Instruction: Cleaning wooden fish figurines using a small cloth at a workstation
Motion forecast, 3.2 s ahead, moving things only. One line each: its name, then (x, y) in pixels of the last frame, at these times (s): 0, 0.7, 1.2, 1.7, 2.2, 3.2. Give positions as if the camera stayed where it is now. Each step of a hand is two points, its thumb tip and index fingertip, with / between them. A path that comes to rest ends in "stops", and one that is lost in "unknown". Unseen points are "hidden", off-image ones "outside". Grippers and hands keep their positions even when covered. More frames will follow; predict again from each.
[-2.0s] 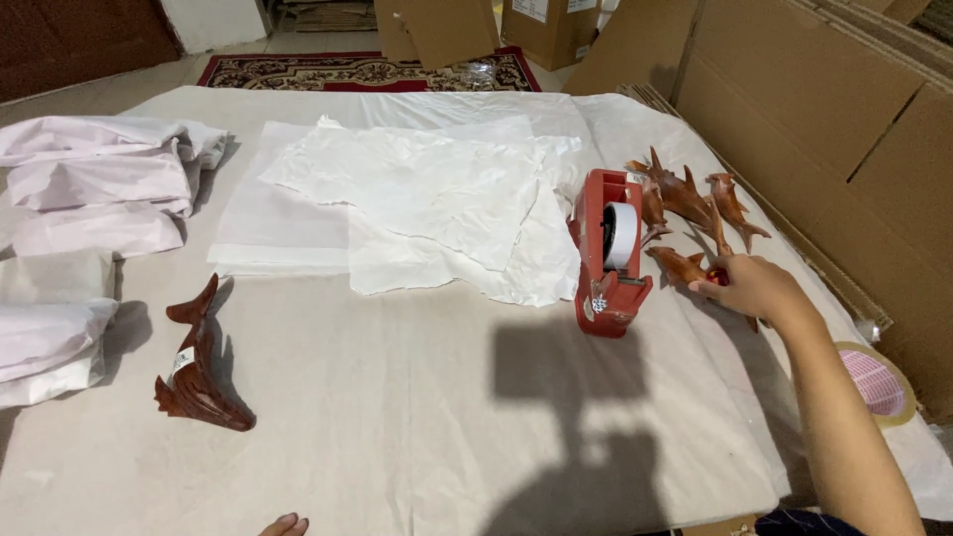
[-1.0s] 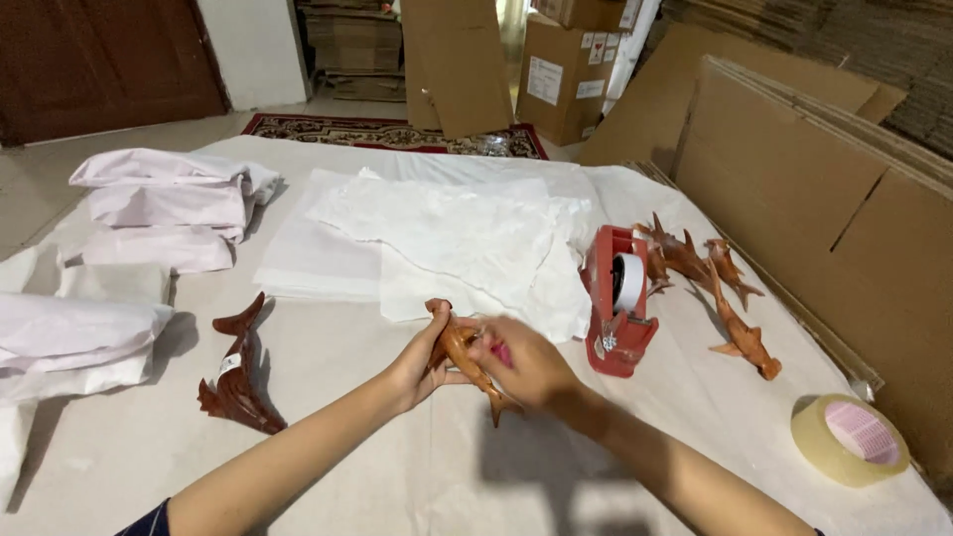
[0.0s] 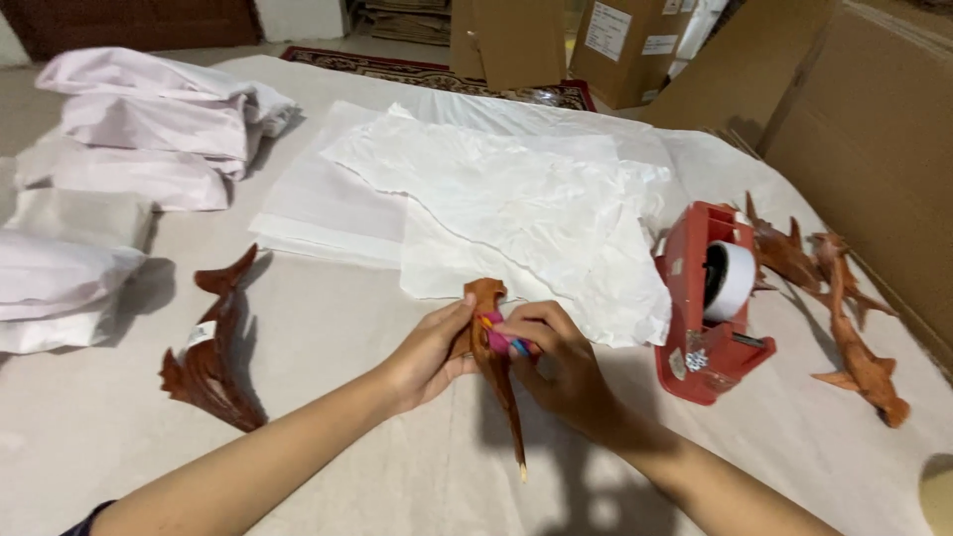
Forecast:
wooden hammerhead shark figurine: (493, 357) (493, 365) (493, 369) (492, 379) (497, 378) (500, 382)
small pink multicolored cloth: (503, 337) (511, 322) (504, 329) (498, 328) (530, 314) (546, 311)
left hand: (476, 294)/(501, 302) (485, 304)/(504, 307) (474, 304)/(504, 325) (491, 313)/(517, 318) (498, 321)/(522, 322) (512, 362)/(528, 338)
right hand: (510, 348)/(497, 321) (514, 337)/(495, 308) (513, 342)/(490, 323) (511, 352)/(494, 331) (536, 317)/(527, 295) (532, 309)/(524, 306)

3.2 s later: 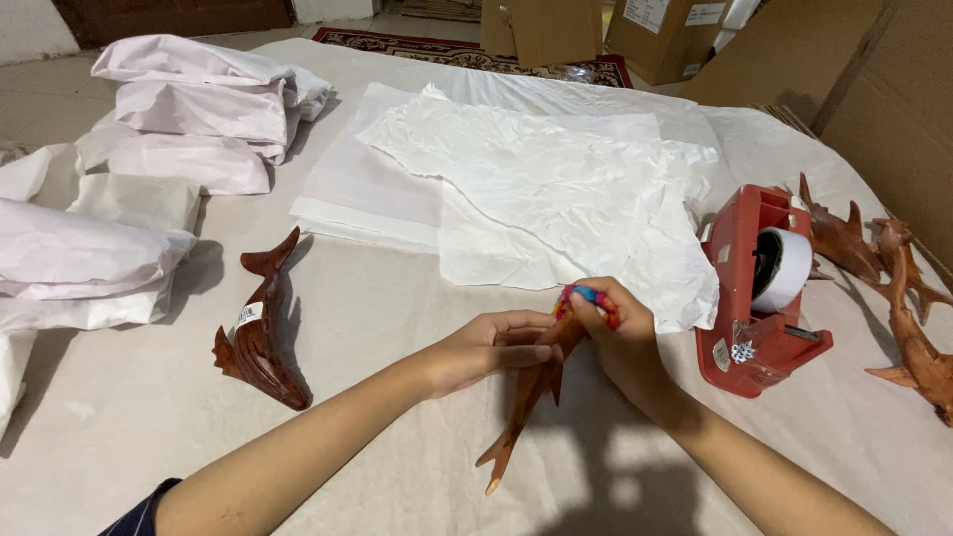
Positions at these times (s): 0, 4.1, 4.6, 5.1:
wooden hammerhead shark figurine: (539, 372) (511, 349) stops
small pink multicolored cloth: (587, 301) (579, 319) stops
left hand: (552, 353)/(567, 328) (548, 319)/(557, 298) stops

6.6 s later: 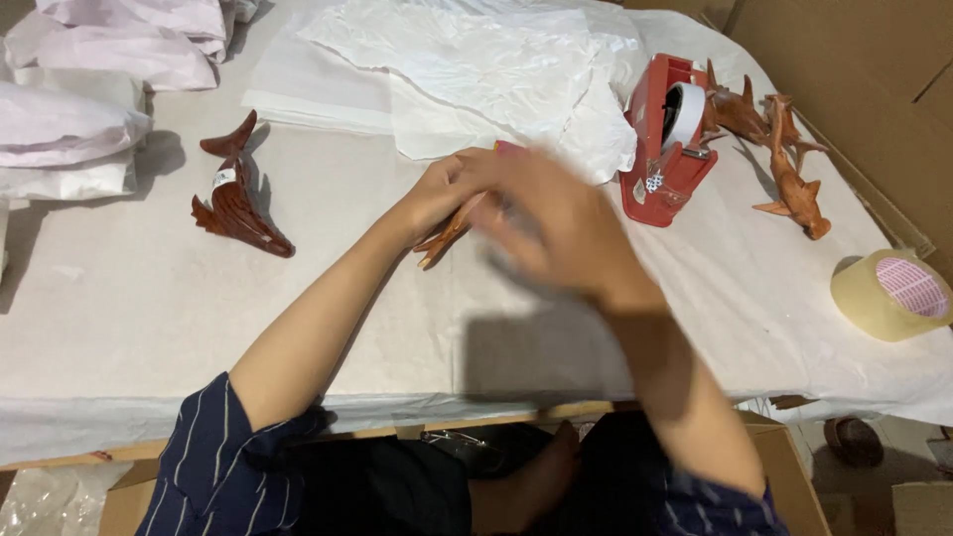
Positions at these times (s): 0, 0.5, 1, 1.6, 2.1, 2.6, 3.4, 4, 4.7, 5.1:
wooden hammerhead shark figurine: (459, 222) (471, 203) (470, 205) (451, 166) (446, 167) (473, 177) (472, 174) (526, 129) (463, 136) (459, 130)
small pink multicolored cloth: (511, 150) (522, 179) (521, 187) (572, 129) (475, 131) (518, 158) (500, 152) (565, 129) (513, 160) (513, 153)
left hand: (492, 171)/(505, 161) (502, 170)/(511, 166) (502, 170)/(504, 169) (466, 164)/(453, 134) (470, 182)/(463, 146) (475, 210)/(484, 155) (464, 190)/(464, 161) (494, 155)/(485, 135) (492, 179)/(460, 147) (471, 165)/(459, 135)
right hand: (466, 219)/(461, 177) (506, 159)/(493, 145) (512, 153)/(500, 153) (577, 121)/(584, 100) (497, 161)/(482, 121) (505, 172)/(510, 150) (513, 154)/(496, 142) (554, 127)/(549, 130) (510, 145)/(499, 162) (509, 140)/(495, 155)

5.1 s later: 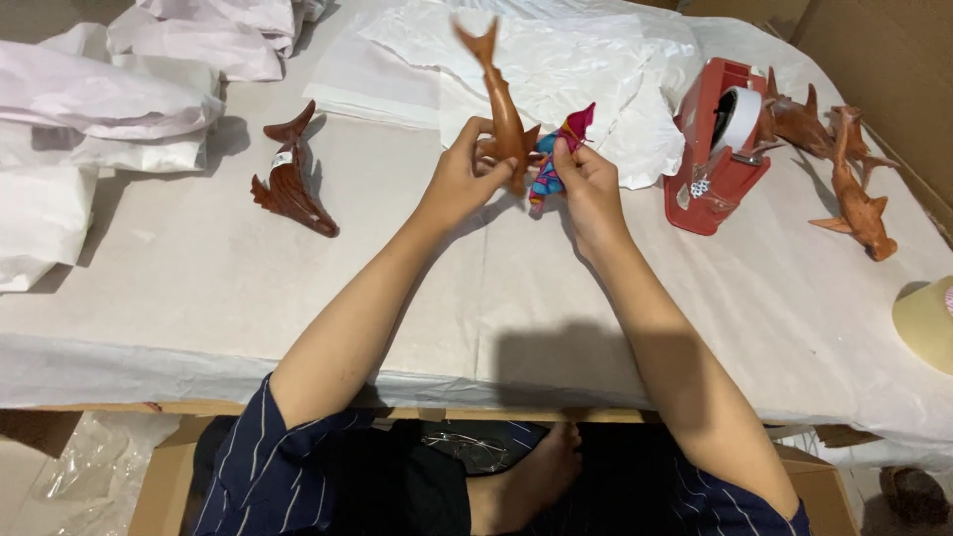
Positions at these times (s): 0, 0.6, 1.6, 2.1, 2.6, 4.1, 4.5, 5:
wooden hammerhead shark figurine: (508, 127) (527, 129) (530, 128) (498, 114) (525, 160) (520, 159) (509, 157) (525, 160)
small pink multicolored cloth: (558, 152) (545, 166) (541, 173) (603, 114) (504, 170) (569, 130) (543, 146) (608, 124)
left hand: (516, 162)/(507, 131) (511, 163)/(512, 132) (532, 185)/(524, 129) (482, 137)/(492, 134) (480, 133)/(493, 179) (502, 147)/(497, 170) (494, 138)/(493, 167) (504, 149)/(508, 165)
right hand: (556, 138)/(541, 153) (540, 183)/(552, 130) (547, 148)/(555, 175) (610, 117)/(617, 92) (517, 176)/(510, 138) (579, 148)/(568, 125) (538, 159)/(541, 128) (611, 124)/(615, 111)

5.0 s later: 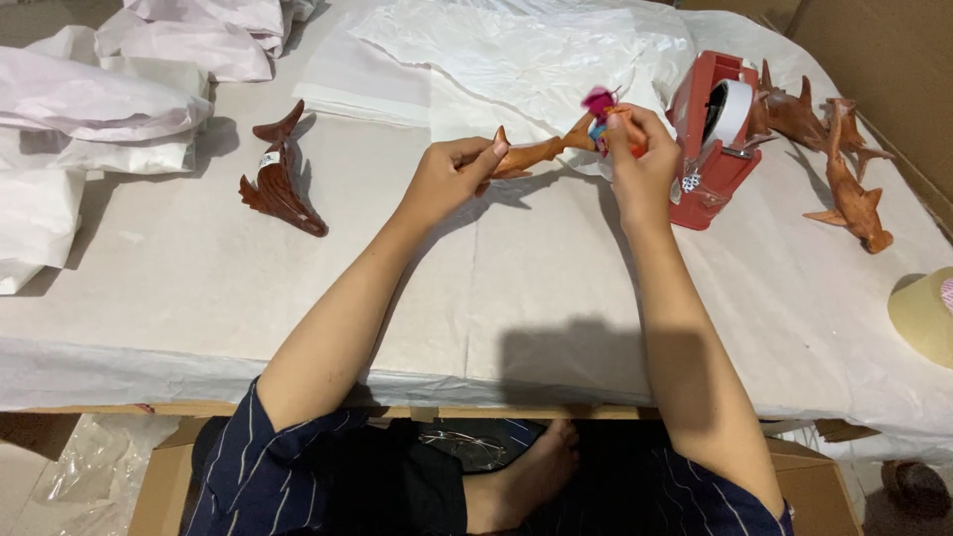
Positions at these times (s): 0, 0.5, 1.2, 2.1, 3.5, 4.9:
wooden hammerhead shark figurine: (521, 156) (519, 165) (526, 165) (525, 167) (508, 165) (482, 121)
small pink multicolored cloth: (605, 119) (582, 143) (583, 157) (601, 122) (547, 155) (558, 142)
left hand: (500, 146)/(504, 162) (500, 155)/(505, 165) (506, 161)/(508, 169) (518, 195)/(512, 145) (500, 190)/(490, 150) (496, 125)/(488, 131)
right hand: (608, 119)/(611, 106) (569, 137)/(580, 160) (577, 125)/(587, 162) (618, 115)/(602, 127) (548, 166)/(549, 142) (548, 152)/(565, 154)

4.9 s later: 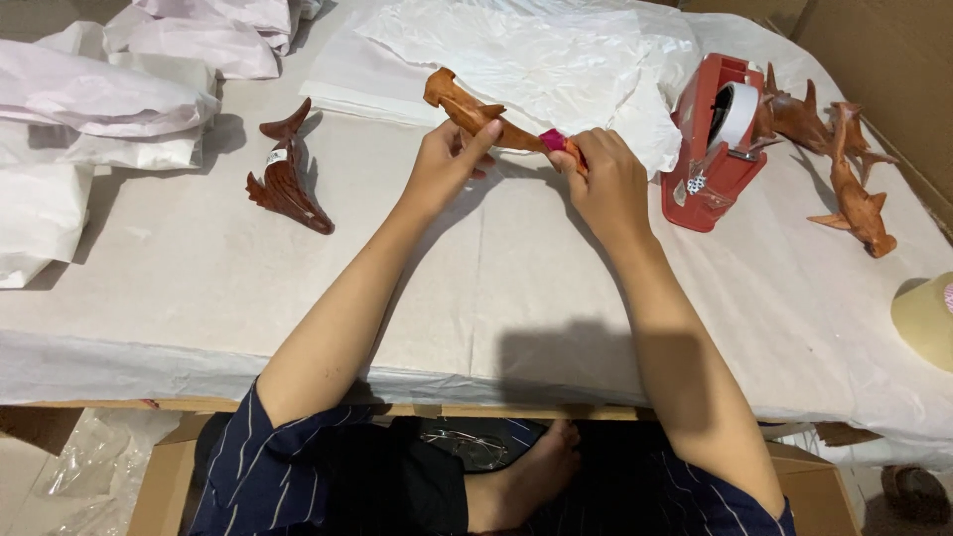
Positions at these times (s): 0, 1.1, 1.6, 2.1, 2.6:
wooden hammerhead shark figurine: (485, 122) (520, 157) (524, 165) (518, 163) (515, 168)
small pink multicolored cloth: (560, 144) (570, 123) (558, 139) (552, 157) (543, 167)
left hand: (499, 126)/(490, 132) (525, 183)/(526, 141) (534, 191)/(542, 149) (527, 183)/(528, 141) (526, 190)/(525, 144)
right hand: (550, 153)/(568, 156) (587, 133)/(585, 102) (568, 149)/(563, 136) (550, 152)/(555, 128) (542, 159)/(543, 138)

